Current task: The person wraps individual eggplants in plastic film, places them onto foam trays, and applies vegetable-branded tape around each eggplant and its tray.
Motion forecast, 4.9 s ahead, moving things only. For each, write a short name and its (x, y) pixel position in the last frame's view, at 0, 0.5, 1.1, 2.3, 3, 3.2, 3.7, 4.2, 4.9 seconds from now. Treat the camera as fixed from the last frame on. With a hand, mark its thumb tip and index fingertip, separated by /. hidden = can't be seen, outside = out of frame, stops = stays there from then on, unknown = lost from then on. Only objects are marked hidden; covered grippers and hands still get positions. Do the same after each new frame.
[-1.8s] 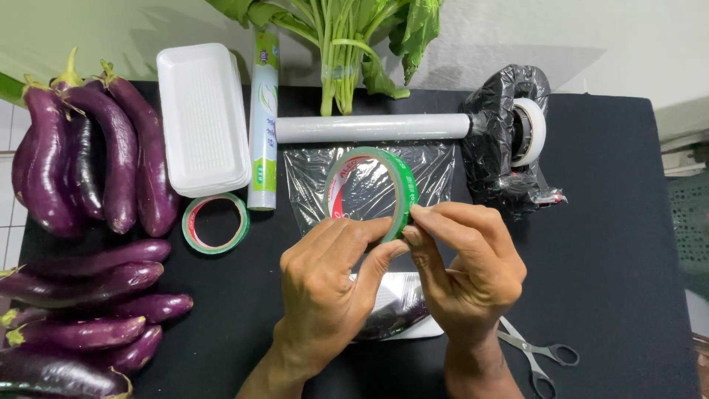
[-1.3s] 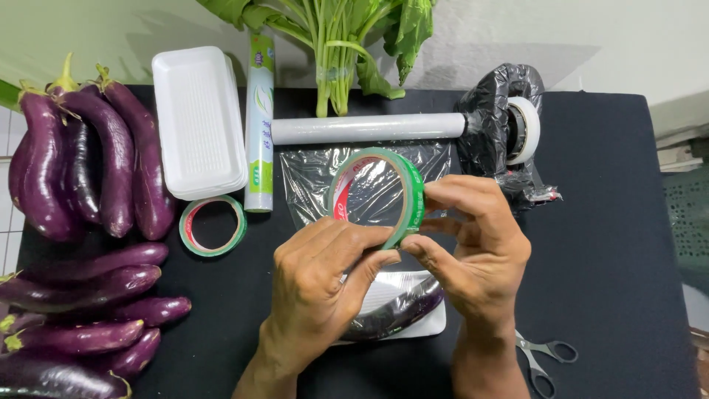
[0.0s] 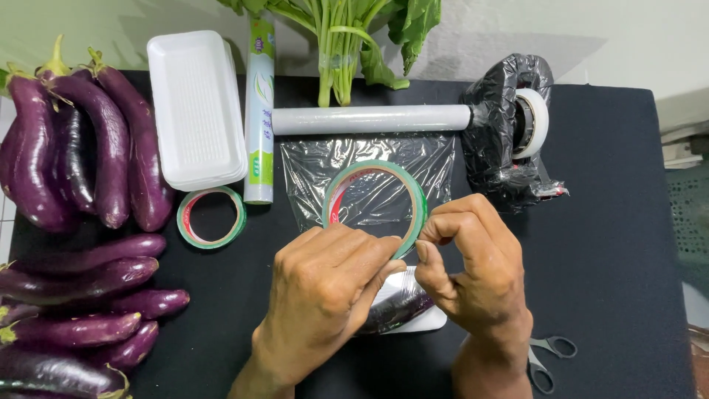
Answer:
green tape roll: (374, 211) (382, 203) (389, 202) (391, 193) (366, 207) (350, 215) (351, 206) (359, 204) (363, 227)
left hand: (407, 256)/(394, 252) (405, 246)/(397, 235) (403, 251)/(397, 234) (410, 247)/(407, 235) (398, 257)/(390, 242) (384, 249)/(378, 241) (378, 234)/(369, 226) (389, 240)/(380, 231) (401, 253)/(383, 239)
right hand: (426, 236)/(431, 241) (425, 232)/(436, 207) (438, 236)/(450, 210) (416, 237)/(445, 223) (416, 229)/(417, 228) (400, 222)/(406, 223) (426, 237)/(426, 209) (404, 230)/(407, 229) (409, 225)/(412, 230)

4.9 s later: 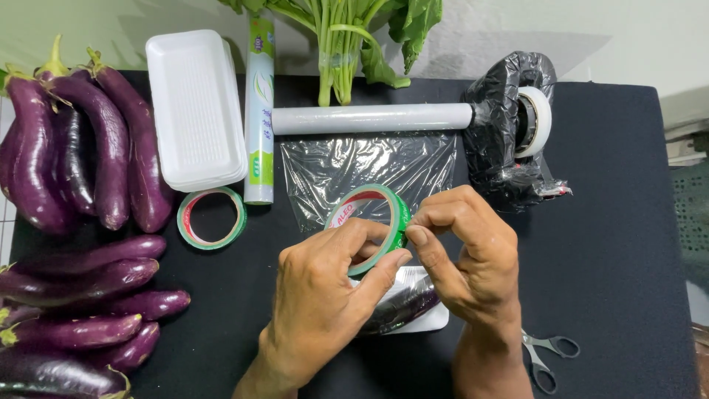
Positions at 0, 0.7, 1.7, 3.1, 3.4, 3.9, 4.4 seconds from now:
green tape roll: (366, 228) (384, 355) outside outside outside outside outside
left hand: (403, 254)/(386, 240) outside/(405, 301) outside outside/(404, 383) outside outside outside
right hand: (412, 226)/(415, 231) (433, 310)/(415, 313) outside (492, 354)/(520, 378) (481, 343)/(516, 367) (450, 304)/(468, 310) (425, 301)/(435, 224)

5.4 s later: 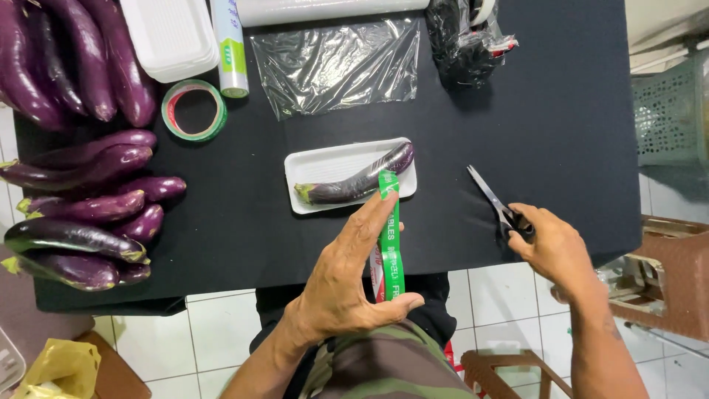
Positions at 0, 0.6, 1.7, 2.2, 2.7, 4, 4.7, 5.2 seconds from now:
green tape roll: (387, 269) (394, 282) (398, 281) (401, 280) (405, 277) (482, 163) (484, 141) (484, 141)
black-handled scissors: (502, 211) (468, 269) (468, 274) (475, 272) (476, 276) (501, 177) stops
green printed tape strip: hidden hidden hidden hidden (424, 193) (353, 187) (368, 173) (362, 176)
left hand: (421, 299)/(394, 199) (429, 316)/(416, 211) (430, 318)/(427, 210) (430, 319)/(430, 210) (431, 321)/(427, 205) (334, 233)/(323, 163) (323, 251)/(337, 162) (341, 263)/(329, 168)
right hand: (515, 238)/(513, 207) (497, 318)/(464, 274) (497, 324)/(465, 282) (503, 316)/(470, 286) (529, 326)/(466, 273) (468, 196)/(465, 188) (383, 223)/(381, 203) (381, 204)/(374, 205)

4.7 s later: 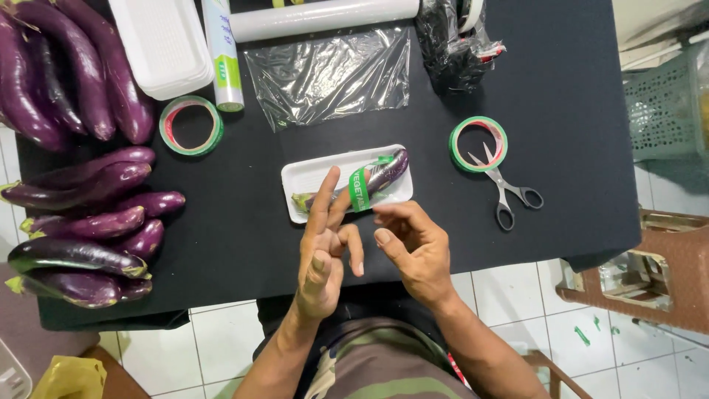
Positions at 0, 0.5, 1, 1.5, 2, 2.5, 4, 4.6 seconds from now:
foam tray with wrapped eggplant: (347, 183) (347, 183) (347, 183) (347, 183) (347, 183) (347, 183) (357, 192) (381, 198)
green printed tape strip: (360, 181) (355, 184) (387, 193) (413, 188) (409, 208) (368, 212) (381, 183) (385, 190)
left hand: (318, 260)/(331, 171) (336, 271)/(323, 177) (390, 250)/(394, 215) (368, 213)/(400, 206) (376, 205)/(386, 211) (321, 209)/(328, 214) (348, 205)/(346, 202) (354, 172)/(347, 178)
right hand: (380, 229)/(377, 209) (376, 210)/(370, 211) (411, 189)/(410, 198) (432, 182)/(430, 192) (439, 203)/(437, 213) (417, 213)/(419, 219) (418, 163)/(408, 169) (420, 204)/(425, 212)

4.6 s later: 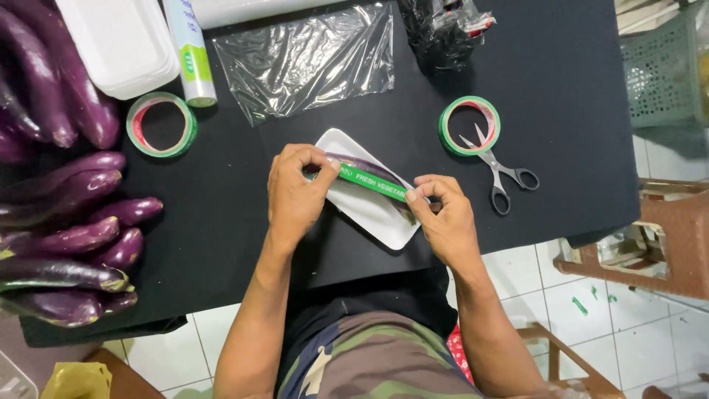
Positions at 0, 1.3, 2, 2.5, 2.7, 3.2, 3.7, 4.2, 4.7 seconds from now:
foam tray with wrapped eggplant: (368, 190) (359, 170) stops
green printed tape strip: (371, 182) (358, 171) (355, 161) (356, 157) (357, 156) (358, 156) (359, 156) (360, 157) (369, 158)
left hand: (336, 165)/(329, 172) (320, 178)/(312, 186) (318, 162)/(312, 173) (319, 156)/(314, 167) (320, 157)/(314, 168) (322, 156)/(314, 166) (323, 155)/(316, 163) (317, 156)/(292, 138) (337, 185)/(340, 152)
right hand: (408, 194)/(414, 201) (401, 162)/(404, 165) (396, 155)/(404, 166) (394, 152)/(405, 164) (396, 151)/(406, 163) (396, 152)/(406, 164) (398, 152)/(407, 166) (404, 160)/(436, 135) (348, 204)/(345, 163)

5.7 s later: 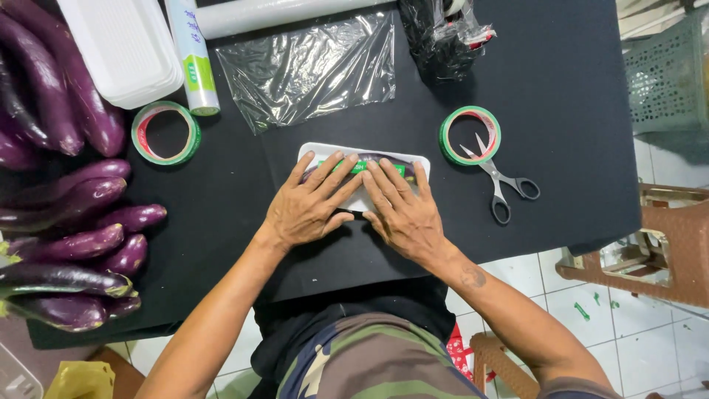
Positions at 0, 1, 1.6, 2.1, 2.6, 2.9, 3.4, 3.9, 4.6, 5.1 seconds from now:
foam tray with wrapped eggplant: (363, 177) (387, 183) (594, 8) outside outside stops
green printed tape strip: (363, 167) (382, 170) outside outside outside stops
left hand: (358, 219)/(366, 173) (317, 217)/(316, 191) (346, 238)/(328, 205) (346, 237)/(328, 203) (344, 237)/(326, 204) (343, 240)/(326, 208) (339, 240)/(324, 212) (333, 232)/(319, 209) (253, 121)/(249, 130) (234, 120)/(235, 122)
right hand: (361, 211)/(361, 175) (449, 207)/(452, 198) (654, 48)/(659, 34) outside (465, 131)/(458, 121) (400, 179)/(394, 173) (402, 175)/(398, 171) (402, 176)/(397, 171) (389, 90)/(395, 93) (400, 83)/(404, 86)

